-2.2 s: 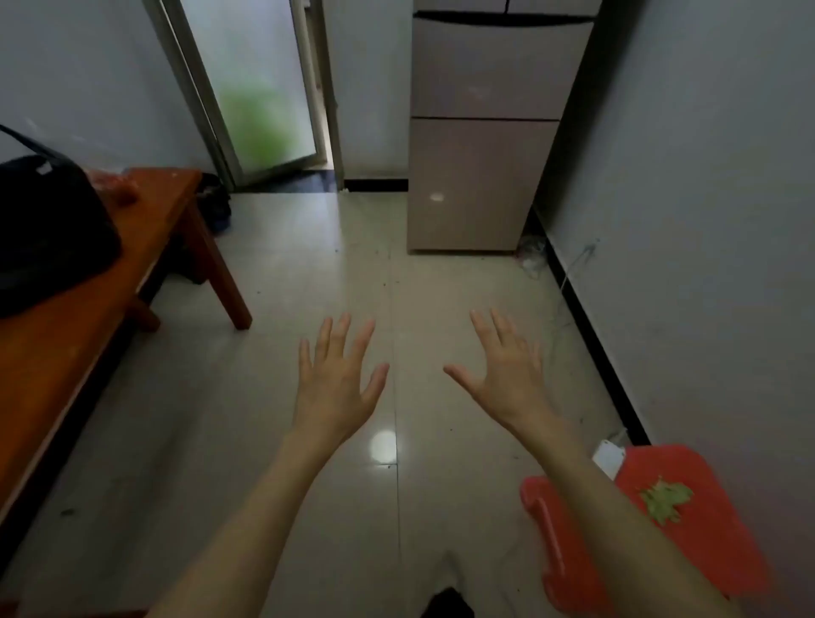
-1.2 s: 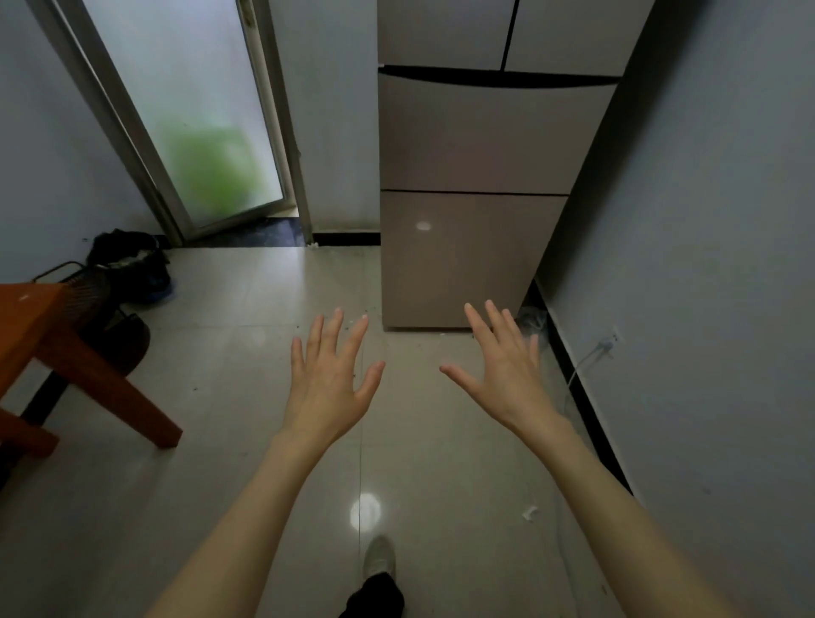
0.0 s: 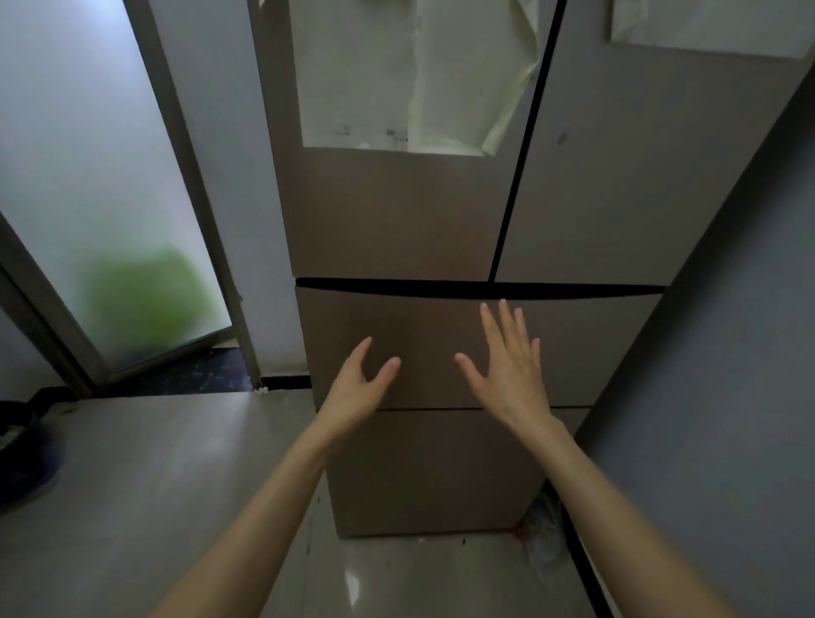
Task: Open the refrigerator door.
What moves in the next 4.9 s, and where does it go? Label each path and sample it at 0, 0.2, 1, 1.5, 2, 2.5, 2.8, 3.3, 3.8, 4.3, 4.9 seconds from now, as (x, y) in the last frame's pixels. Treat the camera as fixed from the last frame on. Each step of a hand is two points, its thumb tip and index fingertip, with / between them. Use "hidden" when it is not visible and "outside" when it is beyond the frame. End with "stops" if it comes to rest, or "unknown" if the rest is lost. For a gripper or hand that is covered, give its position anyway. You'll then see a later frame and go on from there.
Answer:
left upper refrigerator door: (401, 140) (401, 140) (391, 125) (387, 102) (384, 106) (385, 122) (381, 113) (376, 95) (312, 95) (131, 7) (154, 21)
left hand: (396, 357)/(368, 331) (405, 287)/(392, 301) (415, 250)/(427, 267) (421, 257)/(424, 280) (419, 265)/(425, 289) (411, 290)/(413, 303) (401, 284)/(361, 262) (405, 304)/(328, 224) (217, 322)/(165, 253) (92, 297)/outside (82, 283)/outside
right hand: (460, 350)/(488, 299) (498, 273)/(525, 228) (518, 225)/(539, 188) (520, 221)/(539, 188) (525, 218)/(539, 189) (501, 224)/(492, 218) (485, 249)/(528, 220) (445, 286)/(479, 258) (342, 331)/(388, 282) (186, 300)/(198, 248) (175, 304)/(179, 240)

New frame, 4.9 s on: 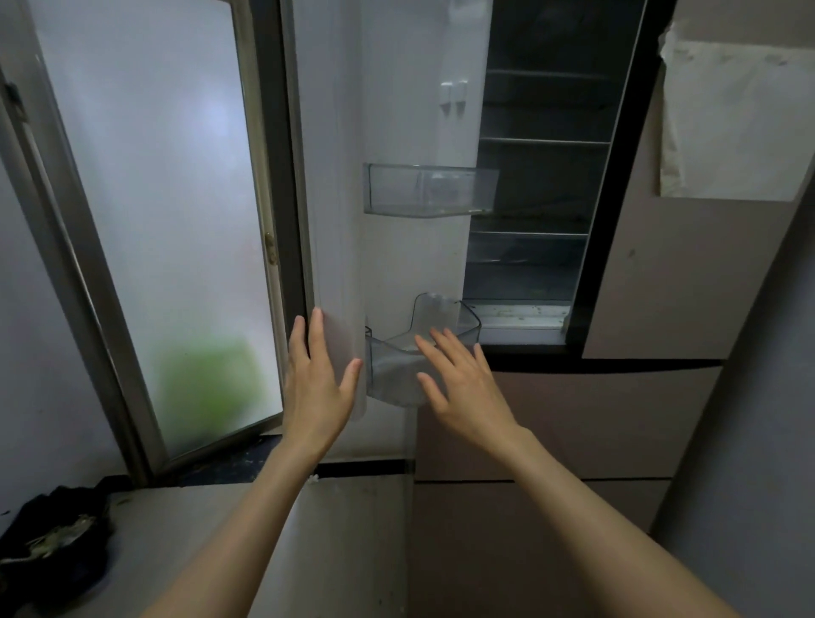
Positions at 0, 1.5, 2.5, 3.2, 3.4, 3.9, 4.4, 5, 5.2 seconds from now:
left upper refrigerator door: (379, 198) (435, 302) stops
right upper refrigerator door: (711, 185) (724, 166) outside outside outside outside (743, 244) stops
left hand: (358, 357)/(316, 306) (611, 218)/(599, 209) (804, 282)/outside outside outside outside (793, 307)/(810, 274) (543, 254)/(521, 261) (518, 245)/(517, 249)
right hand: (419, 369)/(417, 328) (622, 276)/(648, 237) outside outside outside outside (797, 335)/outside (607, 257)/(606, 257) (604, 244)/(593, 250)

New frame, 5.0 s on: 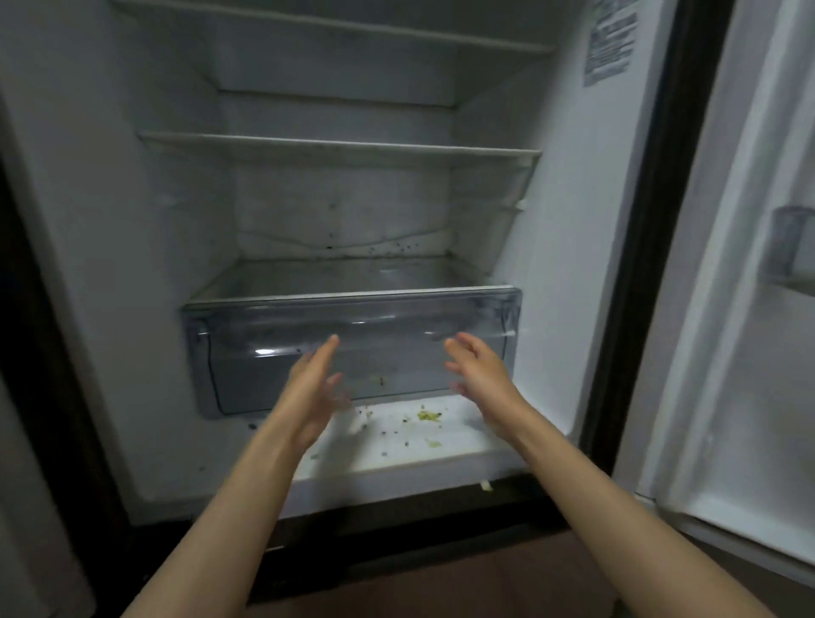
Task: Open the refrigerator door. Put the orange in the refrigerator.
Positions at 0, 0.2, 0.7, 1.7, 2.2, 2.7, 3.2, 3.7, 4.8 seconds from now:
clear plastic crisper drawer: (357, 350) (357, 350) (368, 357) (390, 389) (390, 389) hidden hidden hidden hidden
left hand: (340, 338)/(323, 344) (310, 319)/(319, 322) (301, 318)/(313, 320) (318, 400)/(323, 396) outside unknown
right hand: (446, 339)/(453, 332) (451, 307)/(439, 316) (456, 308)/(448, 315) (463, 391)/(443, 406) outside unknown

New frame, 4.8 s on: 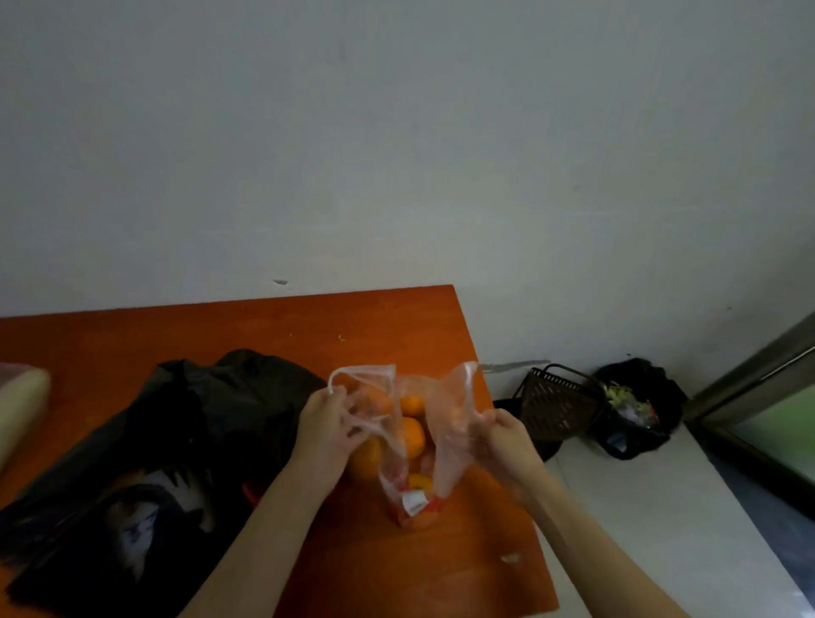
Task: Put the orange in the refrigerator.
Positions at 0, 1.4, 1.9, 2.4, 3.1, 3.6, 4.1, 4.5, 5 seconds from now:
translucent plastic fruit bag: (407, 440) (409, 449) (423, 431) (426, 443) (442, 467) (440, 463) (437, 455) stops
orange: (365, 456) (365, 456) (365, 456) (365, 456) (365, 456) (365, 456) (365, 456) (365, 456) (390, 460)
left hand: (348, 387)/(355, 381) (370, 473)/(395, 431) (361, 426)/(369, 424) (371, 474)/(376, 473) (391, 491)/(391, 466) (398, 447)/(380, 416) (384, 411)/(392, 410) (381, 403)/(384, 408) (427, 444)/(436, 432)
right hand: (471, 430)/(467, 427) (459, 445)/(462, 409) (496, 417)/(487, 413) (510, 457)/(489, 449) (545, 446)/(567, 438) (492, 439)/(491, 430) (491, 401)/(489, 408) (474, 382)/(480, 395) (457, 473)/(459, 460)

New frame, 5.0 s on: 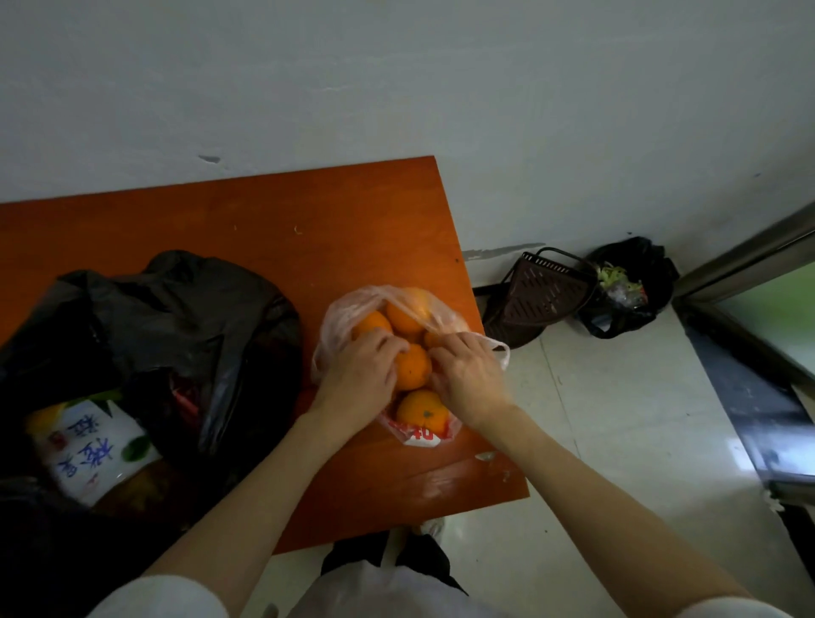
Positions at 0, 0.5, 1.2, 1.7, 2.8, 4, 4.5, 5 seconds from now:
orange: (367, 379) (369, 381) (374, 344) outside hidden hidden hidden hidden
orange: (422, 412) (417, 407) (458, 370) outside hidden hidden hidden hidden
left hand: (396, 358)/(407, 344) (379, 398)/(368, 348) (391, 364)/(380, 299) outside/(740, 589) unknown
right hand: (432, 382)/(435, 369) (410, 409)/(422, 382) (428, 388)/(476, 329) outside unknown

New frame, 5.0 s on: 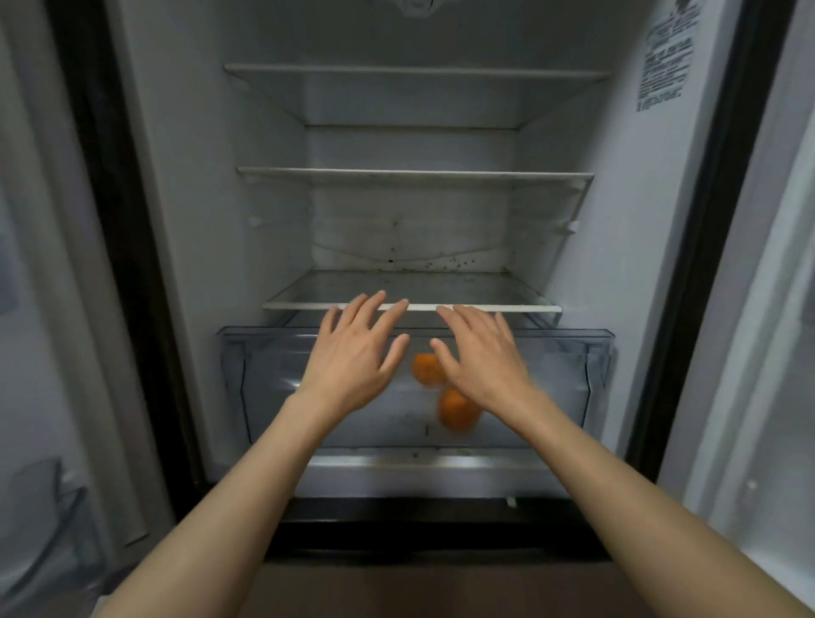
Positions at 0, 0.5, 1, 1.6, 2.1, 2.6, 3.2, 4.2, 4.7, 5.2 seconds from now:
left hand: (404, 335)/(401, 302) outside unknown
right hand: (432, 337)/(439, 305) outside unknown

